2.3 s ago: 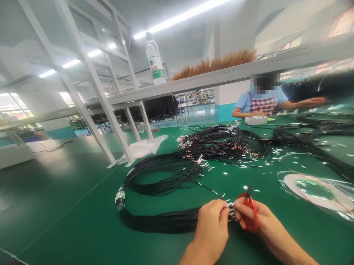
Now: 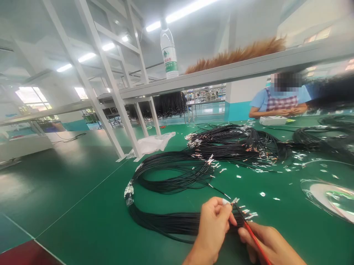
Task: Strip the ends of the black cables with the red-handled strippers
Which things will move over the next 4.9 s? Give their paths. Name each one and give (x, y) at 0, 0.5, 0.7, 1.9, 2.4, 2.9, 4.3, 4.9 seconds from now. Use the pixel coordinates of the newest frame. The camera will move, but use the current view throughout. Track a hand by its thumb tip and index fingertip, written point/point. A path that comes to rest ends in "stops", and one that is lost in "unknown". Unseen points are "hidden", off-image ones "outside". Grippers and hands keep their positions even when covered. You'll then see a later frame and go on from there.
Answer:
red-handled strippers: (250, 233) (250, 233) (251, 233) hidden (269, 216) hidden (247, 209) (238, 215)
bundle of black cables with white tips: (174, 223) (174, 224) (175, 224) (171, 225) (175, 223) (174, 225) (166, 226) (164, 225)
left hand: (232, 203)/(232, 209) (233, 205)/(233, 212) (235, 206)/(233, 212) (234, 207)/(228, 216) (247, 213)/(242, 219) (244, 220)/(243, 223) (231, 208)/(227, 203) (222, 209)/(216, 196)

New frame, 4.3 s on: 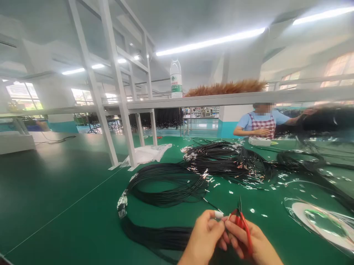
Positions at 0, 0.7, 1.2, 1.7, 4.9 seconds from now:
red-handled strippers: (242, 222) (234, 229) (240, 231) (249, 242) (270, 231)
bundle of black cables with white tips: (165, 239) (163, 238) (166, 236) (169, 236) (178, 239)
left hand: (228, 220)/(224, 217) (219, 222)/(214, 210) (222, 220)/(213, 213) (225, 223)/(217, 215) (137, 238)/(146, 241)
right hand: (226, 219)/(228, 234) (219, 224)/(220, 236) (236, 231)/(240, 234) (271, 251)/(262, 257) (259, 223)/(262, 238)

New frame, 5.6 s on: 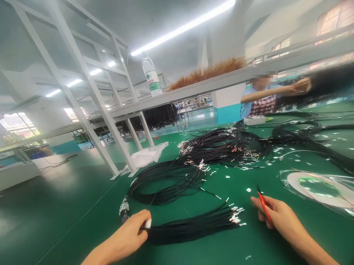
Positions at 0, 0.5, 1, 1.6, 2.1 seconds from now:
red-handled strippers: (264, 205) (263, 203) (255, 204) (252, 207) (253, 208)
bundle of black cables with white tips: (176, 231) (171, 233) stops
left hand: (143, 233)/(145, 232) (225, 207)/(229, 212) (231, 212)/(236, 223) (232, 219)/(231, 225) (229, 212)/(234, 220)
right hand: (247, 199)/(258, 212) (245, 196)/(247, 208) (237, 203)/(240, 213) (233, 208)/(238, 219) (236, 209)/(236, 211)

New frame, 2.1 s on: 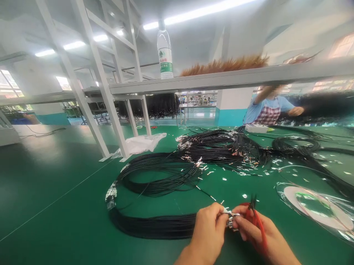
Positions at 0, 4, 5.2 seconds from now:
red-handled strippers: (254, 216) hidden (263, 208)
left hand: (225, 216)/(230, 225) (227, 221)/(232, 227) (223, 217)/(228, 212)

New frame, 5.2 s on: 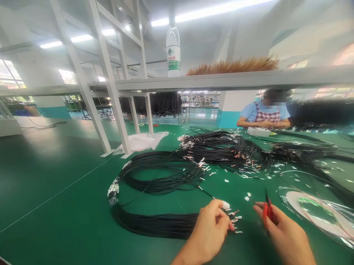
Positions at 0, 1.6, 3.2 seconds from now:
red-handled strippers: (268, 210) (239, 229) hidden
bundle of black cables with white tips: (163, 226) (158, 227) (156, 224)
left hand: (227, 217)/(232, 212) (225, 221)/(217, 202) (216, 217)/(221, 215)
right hand: (251, 208)/(253, 211) (223, 227)/(227, 238) unknown

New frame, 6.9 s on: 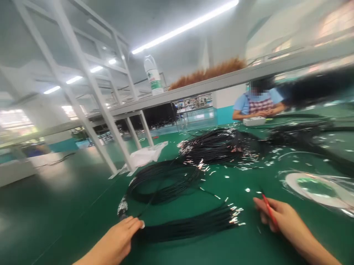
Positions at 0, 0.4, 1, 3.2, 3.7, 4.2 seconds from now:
red-handled strippers: (268, 208) (267, 203) (256, 205) hidden hidden (248, 230)
left hand: (124, 240)/(144, 227) (183, 229)/(191, 232) (230, 213)/(236, 222) (224, 207)/(229, 213) (224, 208)/(228, 218) (226, 212)/(229, 223)
right hand: (254, 198)/(258, 210) (250, 194)/(254, 207) (240, 206)/(241, 215) unknown

